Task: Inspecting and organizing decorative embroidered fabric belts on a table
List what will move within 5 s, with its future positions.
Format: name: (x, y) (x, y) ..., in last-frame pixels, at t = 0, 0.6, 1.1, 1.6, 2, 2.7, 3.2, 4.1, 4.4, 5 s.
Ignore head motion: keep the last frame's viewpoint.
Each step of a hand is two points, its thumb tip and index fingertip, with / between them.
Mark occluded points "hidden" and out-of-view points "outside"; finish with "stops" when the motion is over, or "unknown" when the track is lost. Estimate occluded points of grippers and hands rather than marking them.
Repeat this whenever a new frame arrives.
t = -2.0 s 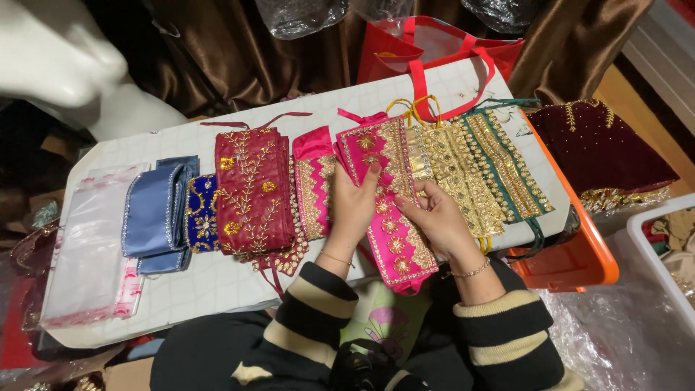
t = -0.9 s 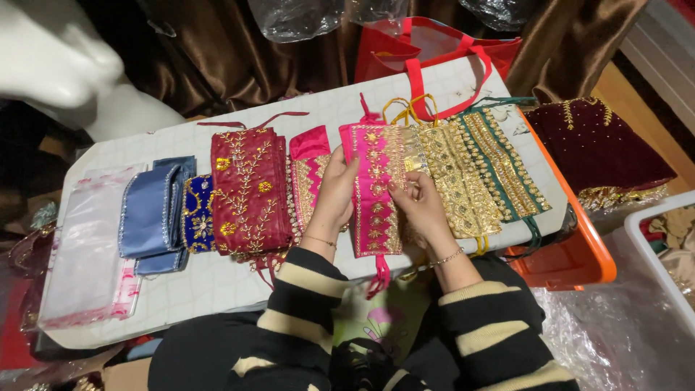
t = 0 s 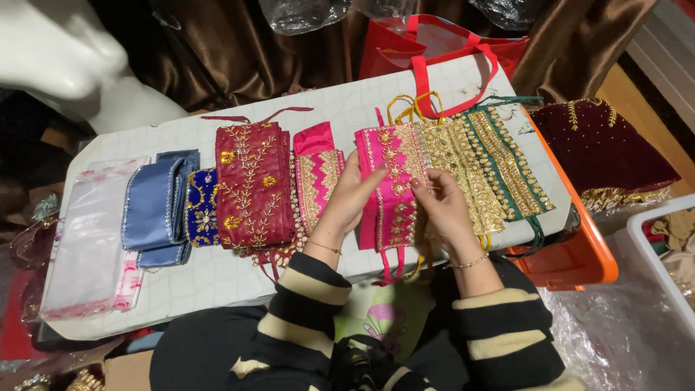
flat pink embroidered belts with ties: (393, 186) (384, 189) (380, 184) (373, 183) (370, 181) (372, 179) (377, 165) stops
left hand: (386, 164)/(372, 142) (387, 161)/(360, 134) (377, 148)/(360, 139) (376, 198)/(383, 169) (382, 198)/(384, 177) (390, 212)/(386, 183) (392, 222)/(389, 188) (543, 245)/(572, 206) (608, 288)/(661, 256) (646, 333)/outside
right hand: (409, 184)/(420, 174) (397, 209)/(402, 196) (386, 199)/(404, 185) (384, 200)/(394, 186) (389, 202)/(391, 180) (395, 210)/(394, 189) (395, 213)/(388, 196) (568, 255)/(558, 221) (645, 297)/(643, 269) outside

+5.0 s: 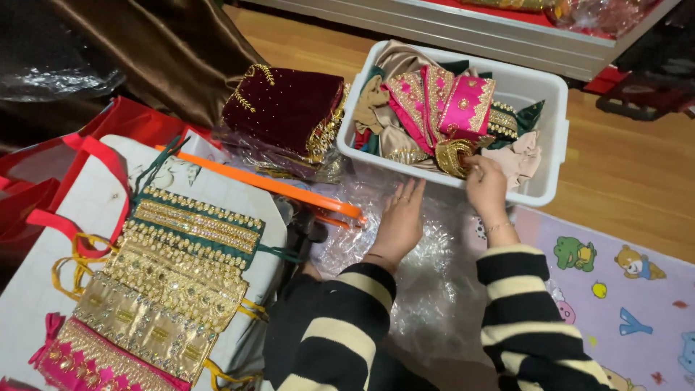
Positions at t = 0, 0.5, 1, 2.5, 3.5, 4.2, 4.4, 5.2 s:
rolled pink satin sash with gold lace: (467, 105) (467, 105) (442, 118) (390, 166) (370, 166) (408, 138) (378, 178) (328, 313)
left hand: (413, 219)/(421, 180) (417, 213)/(425, 180) (405, 160)/(412, 173) (400, 195)/(405, 197) (385, 197)/(382, 198) (339, 170)/(330, 149) (344, 187)/(343, 161) (304, 354)/(309, 320)
right hand: (476, 171)/(466, 159) (468, 150)/(478, 128) (437, 174)/(430, 172) (429, 171)/(432, 152) (379, 143)/(381, 124) (407, 148)/(413, 134) (391, 163)/(394, 143) (329, 243)/(309, 229)

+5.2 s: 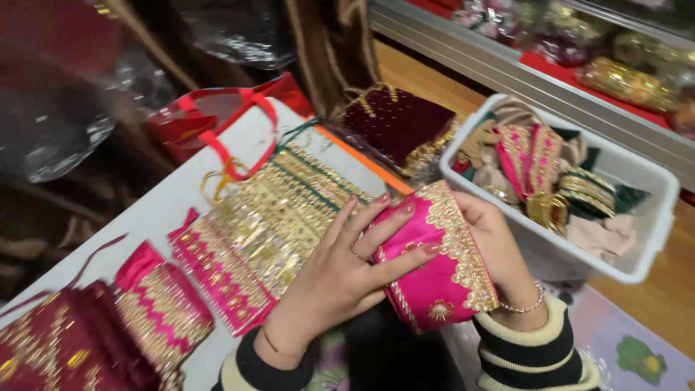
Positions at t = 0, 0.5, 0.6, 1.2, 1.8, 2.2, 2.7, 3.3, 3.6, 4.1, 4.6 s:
rolled pink satin sash with gold lace: (437, 258) (179, 260) (88, 276) (80, 301) (126, 287) (68, 308) (31, 313) (50, 315) (93, 298) (173, 226) (202, 229)
gold sequined belt with yellow ties: (299, 206) (299, 206) (299, 206) (299, 206) (299, 206) (299, 206) (299, 206) (313, 233) (304, 241) (274, 215) (221, 227)
left hand: (401, 285)/(430, 249) (175, 296)/(190, 305) (65, 318)/(120, 298) (32, 340)/(25, 308) (135, 331)/(118, 313) (91, 341)/(82, 328) (51, 356)/(42, 358) (79, 344)/(67, 332) (116, 327)/(107, 318) (185, 258)/(174, 242) (201, 237)/(177, 220)
right hand: (441, 218)/(426, 204) (259, 252)/(251, 268) (213, 287)/(205, 297) (79, 309)/(133, 254) (157, 296)/(155, 266) (132, 389)/(161, 317) (168, 353)/(159, 366) (307, 243)/(325, 206) (300, 226)/(309, 203) (266, 194)/(269, 171) (232, 225)/(219, 203)

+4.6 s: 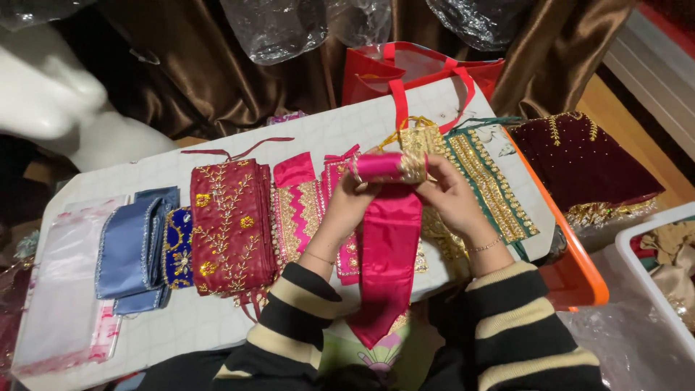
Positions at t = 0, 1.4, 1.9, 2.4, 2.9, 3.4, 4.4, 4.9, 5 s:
rolled pink satin sash with gold lace: (389, 174) (356, 162) (363, 194) (342, 192) (343, 165) (344, 165) (324, 186) (339, 163) (337, 165)
left hand: (389, 181)/(372, 154) (362, 183)/(323, 156) (316, 179)/(328, 168) (329, 180)/(298, 152) (353, 176)/(314, 163) (325, 186)/(318, 178) (314, 171)/(294, 153) (322, 176)/(307, 172) (318, 174)/(306, 173)
right hand: (414, 185)/(416, 160) (370, 197)/(366, 161) (363, 188)/(364, 166) (364, 173)/(357, 143) (364, 177)/(381, 157) (352, 191)/(359, 155) (328, 208)/(348, 166) (334, 193)/(352, 147) (340, 194)/(357, 153)

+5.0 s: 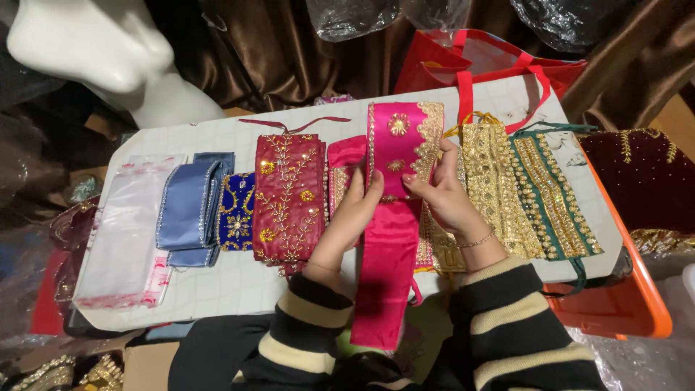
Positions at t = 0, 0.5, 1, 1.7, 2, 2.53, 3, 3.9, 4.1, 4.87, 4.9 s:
rolled pink satin sash with gold lace: (404, 152) (407, 183) (398, 193) (408, 162) (417, 161) (398, 202) (385, 185) (347, 188) (347, 189) (346, 182) (346, 182)
left hand: (388, 158)/(368, 156) (356, 158)/(388, 169) (375, 183)/(352, 148) (409, 179)/(375, 154) (393, 178)/(377, 185) (361, 171)/(379, 172) (373, 166)/(321, 128) (329, 211)/(322, 181) (333, 210)/(327, 186) (345, 214)/(337, 197) (346, 214)/(337, 198)
right hand: (401, 182)/(425, 143) (409, 195)/(416, 162) (408, 195)/(412, 134) (409, 173)/(424, 141) (419, 185)/(432, 144) (409, 213)/(402, 194) (379, 190)/(397, 151) (352, 183)/(370, 166) (352, 186)/(369, 167) (356, 192)/(348, 174) (357, 193)/(348, 175)

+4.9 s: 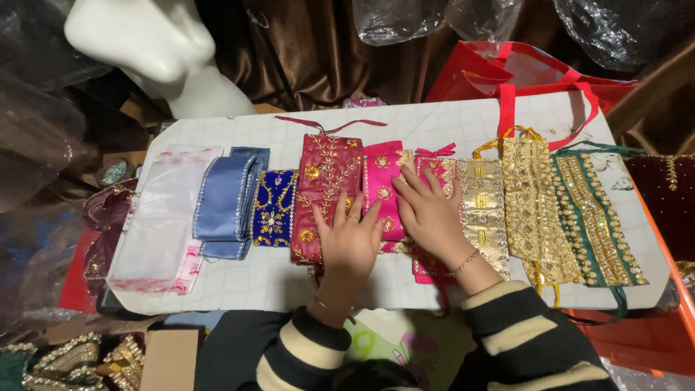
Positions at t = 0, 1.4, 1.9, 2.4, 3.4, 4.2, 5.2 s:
left hand: (387, 219)/(379, 202) (373, 217)/(379, 208) (385, 220)/(390, 212) (454, 239)/(458, 234) outside outside outside
right hand: (399, 199)/(391, 180) (408, 203)/(398, 190) (404, 208)/(393, 195) (461, 254)/(456, 227) outside outside outside

